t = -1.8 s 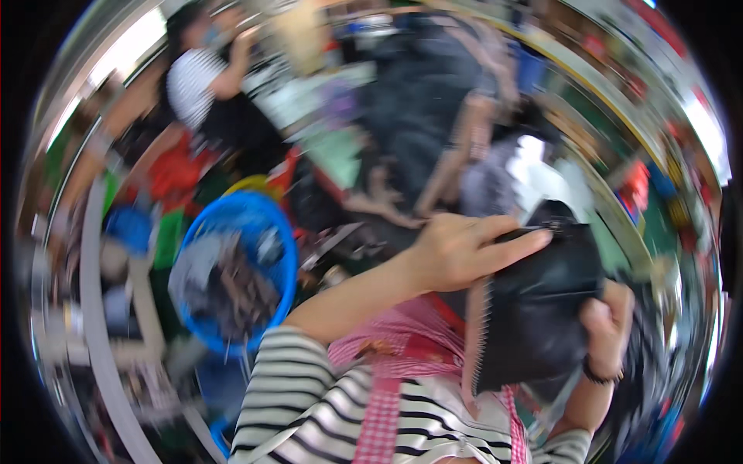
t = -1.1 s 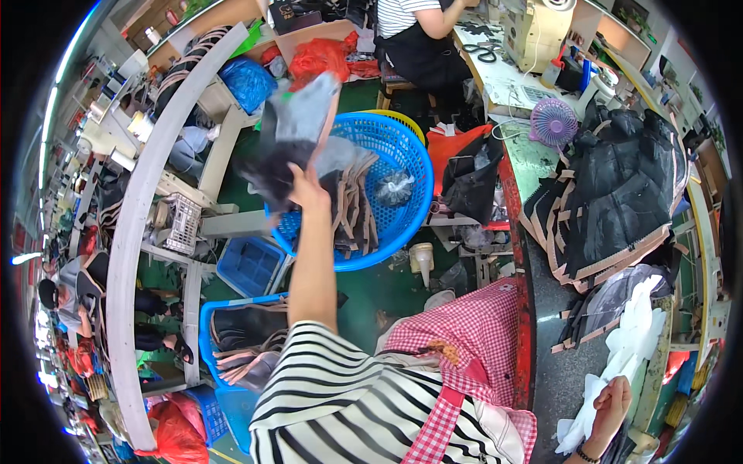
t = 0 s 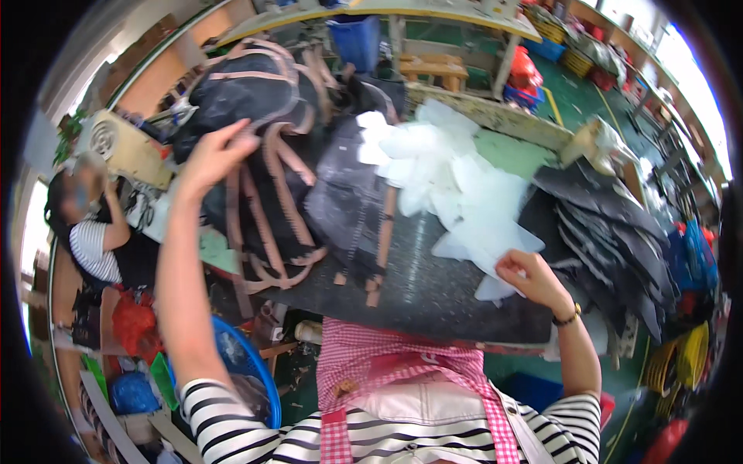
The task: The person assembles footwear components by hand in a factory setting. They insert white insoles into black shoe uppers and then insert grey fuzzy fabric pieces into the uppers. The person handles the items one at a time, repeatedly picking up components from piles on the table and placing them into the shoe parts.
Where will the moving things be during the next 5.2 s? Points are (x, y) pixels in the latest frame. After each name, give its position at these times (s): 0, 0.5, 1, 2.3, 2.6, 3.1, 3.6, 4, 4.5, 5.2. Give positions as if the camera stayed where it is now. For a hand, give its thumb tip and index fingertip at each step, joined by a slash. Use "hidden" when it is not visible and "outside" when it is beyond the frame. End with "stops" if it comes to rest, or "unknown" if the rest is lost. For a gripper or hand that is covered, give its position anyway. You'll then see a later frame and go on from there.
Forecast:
black shoe upper with tan trim: (244, 102) (493, 157) (409, 270) (439, 272) (434, 273) (434, 273) (456, 272) (444, 270) (444, 277) (406, 373)
white half-moon insert: (499, 284) (470, 296) (432, 311) (514, 290) (514, 290) (514, 290) (514, 290) (514, 290) (514, 290) (496, 302)
white notched curved insert: hidden hidden hidden (448, 118) (448, 118) (469, 81) (406, 267) (400, 276) (404, 278) hidden
left hand: (247, 141)/(241, 127) (328, 190)/(362, 165) (405, 287)/(400, 288) (416, 309)/(419, 284) (426, 207)/(420, 183) (440, 211)/(432, 184) (379, 265)/(377, 266) (385, 281)/(379, 282) (371, 300)/(376, 295) (381, 373)/(400, 332)
right hand: (501, 271)/(501, 268) (517, 229)/(521, 219) (465, 303)/(464, 296) (477, 190)/(463, 166) (405, 153)/(392, 131) (494, 66)/(490, 68) (429, 303)/(425, 275) (414, 303)/(412, 282) (400, 304)/(403, 296) (421, 358)/(409, 335)

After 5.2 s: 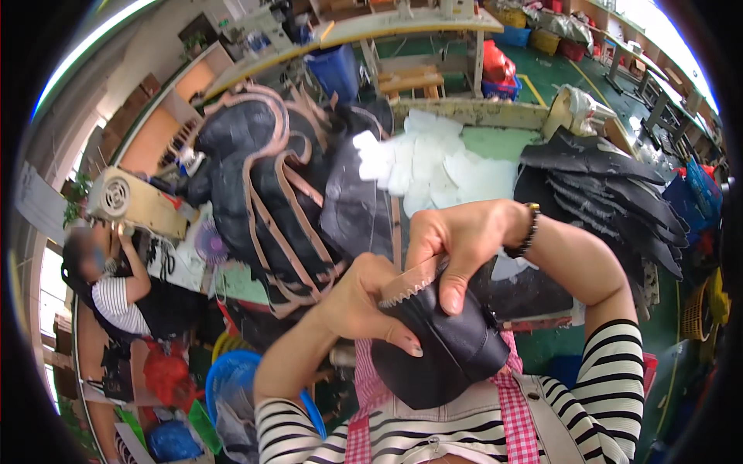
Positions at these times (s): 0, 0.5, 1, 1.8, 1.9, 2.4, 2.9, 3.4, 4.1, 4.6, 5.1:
black shoe upper with tan trim: (439, 342) (456, 262) (452, 250) (488, 322) (495, 348) (459, 309) (470, 285) (470, 281) (451, 323) (459, 332) (457, 330)
grey fuzzy fabric lining: (592, 160) (592, 160) (602, 167) (499, 154) (463, 243) (425, 221) (425, 221) (425, 221) (484, 284) (480, 297) (466, 280)
left hand: (415, 346)/(426, 306) (444, 326)/(443, 324) (482, 316)/(466, 308) (449, 367)/(449, 351) (433, 380)/(445, 365) (488, 271)/(460, 269) (493, 256)/(476, 259) (495, 257)/(480, 254) (487, 305)/(464, 290) (460, 321)/(448, 292) (462, 304)/(446, 283)
right hand: (448, 319)/(435, 305) (494, 286)/(476, 250) (572, 179)/(572, 155) (534, 182)/(522, 159) (474, 269)/(463, 251) (536, 289)/(542, 303) (538, 268)/(550, 282) (524, 262)/(523, 226) (524, 297)/(525, 280) (544, 288)/(528, 288) (520, 272)/(502, 264)

